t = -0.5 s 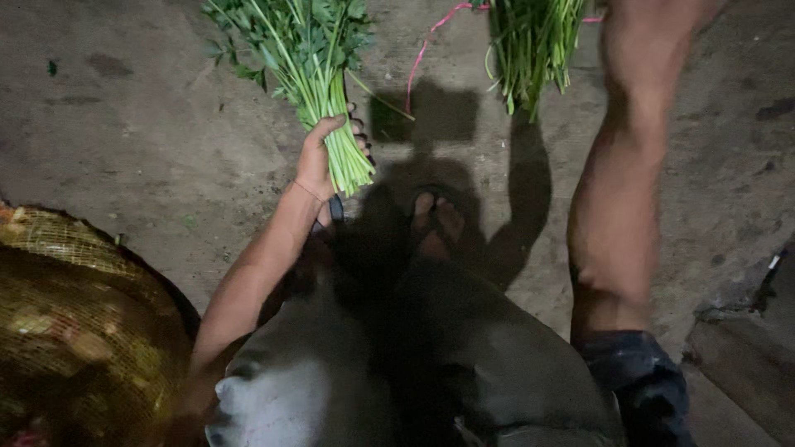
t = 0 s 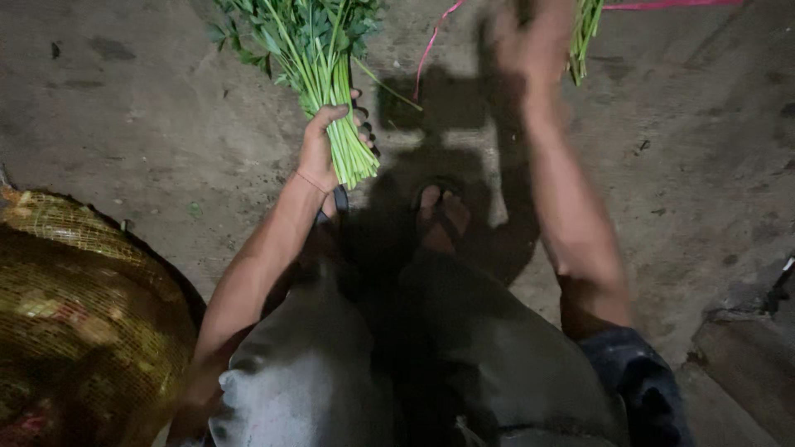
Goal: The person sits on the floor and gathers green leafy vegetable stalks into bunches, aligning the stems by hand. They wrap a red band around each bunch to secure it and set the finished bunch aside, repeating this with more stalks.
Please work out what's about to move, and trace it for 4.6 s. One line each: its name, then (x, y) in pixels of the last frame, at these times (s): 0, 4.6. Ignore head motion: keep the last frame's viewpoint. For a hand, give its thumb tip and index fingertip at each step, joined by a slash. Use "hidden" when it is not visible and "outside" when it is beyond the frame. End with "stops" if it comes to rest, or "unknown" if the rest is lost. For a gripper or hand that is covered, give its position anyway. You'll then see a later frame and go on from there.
bunch of leafy green stalks: (320, 75) (292, 76)
left hand: (343, 109)/(357, 94) (309, 113)/(341, 109)

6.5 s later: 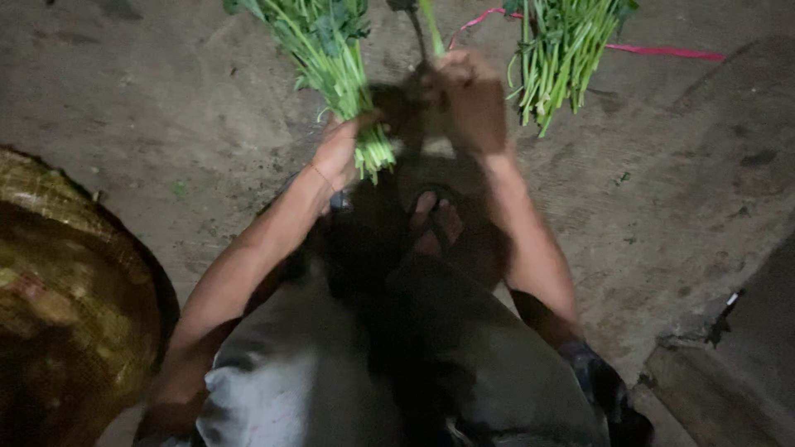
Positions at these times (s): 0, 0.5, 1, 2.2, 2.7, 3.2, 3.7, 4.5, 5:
bunch of leafy green stalks: (335, 68) (334, 75) (338, 74) (352, 84) (337, 81) (336, 81) (348, 87) (343, 82) (336, 79)
single green stalk: hidden hidden hidden (378, 85) (711, 98) hidden hidden hidden hidden
left hand: (378, 116)/(377, 108) (370, 117)/(366, 107) (369, 116)/(370, 106) (373, 107)/(385, 100) (360, 105)/(370, 98) (359, 102)/(369, 100) (351, 95)/(381, 91) (371, 106)/(376, 102) (361, 105)/(368, 99)
right hand: (440, 66)/(440, 63) (670, 4)/outside (596, 21)/(607, 13) (389, 120)/(392, 111) (724, 60)/(706, 44) unknown

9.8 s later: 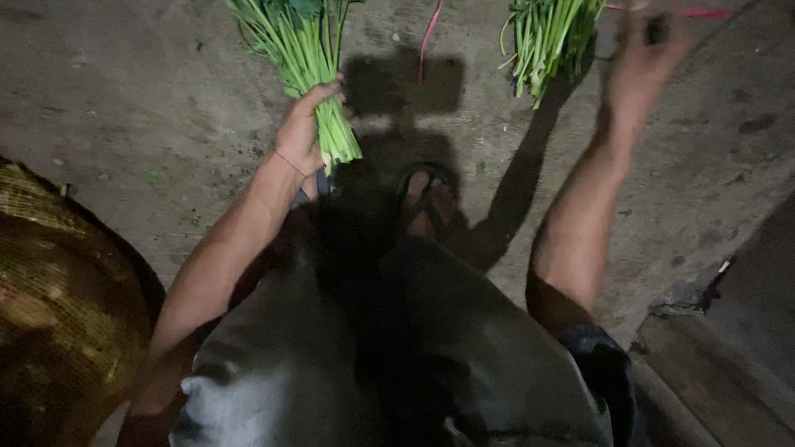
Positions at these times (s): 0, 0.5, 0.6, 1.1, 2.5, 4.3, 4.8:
bunch of leafy green stalks: (312, 62) (313, 65) (322, 62) (330, 56) (315, 54) (303, 56) (319, 58)
left hand: (333, 85)/(340, 77) (320, 77)/(353, 65) (320, 73)/(355, 57) (332, 70)/(359, 73) (345, 83)/(348, 58) (329, 74)/(343, 68) (326, 62)/(354, 56)

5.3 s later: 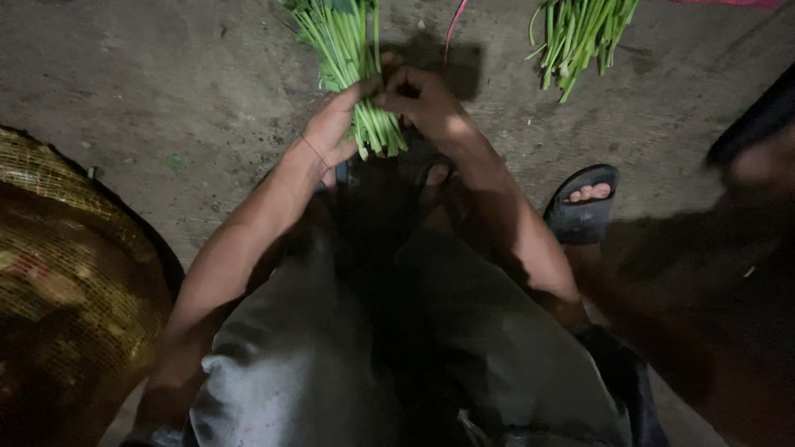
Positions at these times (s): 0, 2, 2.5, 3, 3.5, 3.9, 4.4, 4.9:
bunch of leafy green stalks: (354, 57) (340, 24) (323, 2) (323, 5) (326, 10) (327, 17) (345, 21) (338, 24)
left hand: (369, 83)/(391, 74) (377, 76)/(388, 71) (364, 68)/(370, 81) (357, 65)/(368, 74) (356, 67)/(367, 76) (354, 64)/(372, 71) (358, 52)/(391, 60) (372, 71)/(384, 57)
right hand: (378, 103)/(380, 94) (433, 61)/(435, 60) (504, 14)/(505, 3) outside outside outside (375, 72)/(381, 56) (423, 53)/(424, 53)

